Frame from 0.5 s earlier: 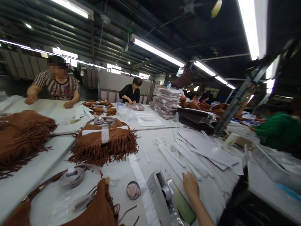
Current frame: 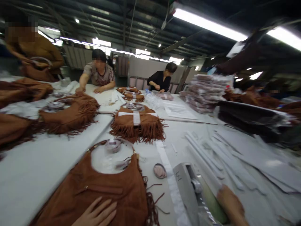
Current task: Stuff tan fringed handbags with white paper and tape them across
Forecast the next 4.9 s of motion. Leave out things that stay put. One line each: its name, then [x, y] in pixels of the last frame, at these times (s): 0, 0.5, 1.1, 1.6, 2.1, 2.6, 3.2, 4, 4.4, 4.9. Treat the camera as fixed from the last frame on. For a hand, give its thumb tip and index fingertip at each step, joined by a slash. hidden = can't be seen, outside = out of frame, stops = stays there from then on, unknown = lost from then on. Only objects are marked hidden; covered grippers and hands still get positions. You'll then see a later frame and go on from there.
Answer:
tan fringed handbag: [101, 195] [101, 195] [101, 195] [101, 195] [97, 206] [97, 215] [98, 212] [98, 211] [95, 208] [92, 207]
folded white paper strip: [176, 169] [131, 169] [99, 193] [92, 200] [94, 211] [97, 207] [98, 206] [100, 203] [99, 201] [98, 204]
left hand: outside/[120, 211] outside/[110, 212] outside/[103, 213] outside/[85, 223] outside/[89, 217] [94, 220]/[93, 212] [95, 215]/[91, 212] [96, 203]/[93, 207] [87, 217]/[97, 209] [86, 215]/[97, 206]

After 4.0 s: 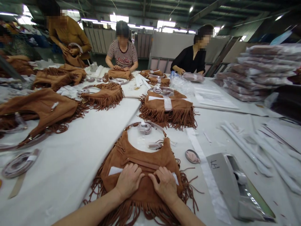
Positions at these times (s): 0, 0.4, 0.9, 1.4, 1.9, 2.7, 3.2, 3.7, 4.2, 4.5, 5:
tan fringed handbag: [143, 179] [142, 177] [141, 176] [140, 175] [140, 174] [139, 180] [139, 180] [139, 180] [139, 180] [137, 187] [141, 178]
translucent white paper band: hidden hidden [147, 142] [147, 145] [149, 142] [144, 169] [143, 171] [142, 168] stops
left hand: [142, 173]/[139, 175] [137, 181]/[144, 178] [137, 180]/[144, 176] [137, 181]/[142, 178] [136, 180]/[142, 179] [134, 181]/[138, 183] [131, 181]/[141, 182] unknown
right hand: [151, 173]/[155, 178] [152, 173]/[155, 177] [144, 136]/[147, 134] [144, 138]/[145, 139] [146, 133]/[148, 137] [147, 185]/[138, 183] [147, 194]/[137, 185] [145, 157]/[144, 149] [143, 175]/[141, 166] [158, 209]/[146, 199] [155, 218]/[142, 213]

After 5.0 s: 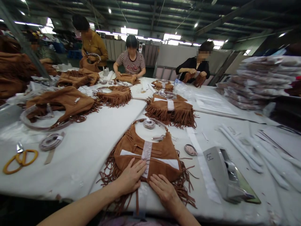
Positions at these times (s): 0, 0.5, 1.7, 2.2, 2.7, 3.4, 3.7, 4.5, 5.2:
translucent white paper band: [146, 159] [146, 159] [146, 159] [144, 169] [144, 170] [146, 163] [147, 162] [147, 160] [147, 156]
left hand: [135, 180]/[148, 166] [130, 179]/[148, 167] [131, 178]/[147, 167] [133, 177]/[147, 168] [134, 176]/[147, 169] [145, 174]/[145, 172] [144, 166]/[145, 169] [145, 161]/[150, 157] [154, 183]/[151, 162]
right hand: [158, 187]/[148, 182] [148, 191]/[148, 180] [145, 202]/[138, 196] [149, 201]/[137, 196] [147, 207]/[135, 204] [148, 162]/[146, 169] [148, 154]/[148, 158] [148, 153]/[149, 157] [149, 152]/[149, 156]

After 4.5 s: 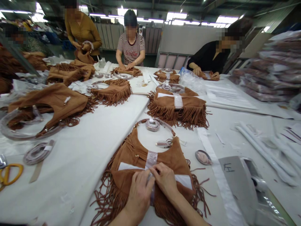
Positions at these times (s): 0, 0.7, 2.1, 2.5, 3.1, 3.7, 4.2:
piece of clear tape: hidden hidden outside outside [206, 201] [150, 165] hidden
left hand: [148, 182]/[154, 175] [160, 207]/[156, 179] [157, 206]/[156, 188] [156, 206]/[156, 187] [157, 205]/[155, 182] [160, 206]/[154, 180] [160, 207]/[154, 179]
right hand: [152, 167]/[152, 171] [153, 165]/[153, 170] outside outside [211, 208]/[209, 209] [147, 165]/[151, 165] unknown

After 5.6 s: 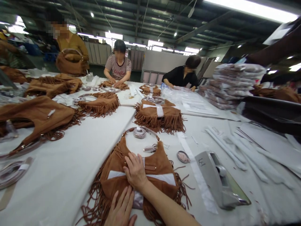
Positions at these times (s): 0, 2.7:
tan fringed handbag: [140, 179] [169, 109]
right hand: [125, 168]/[125, 157] [175, 110]/[175, 113]

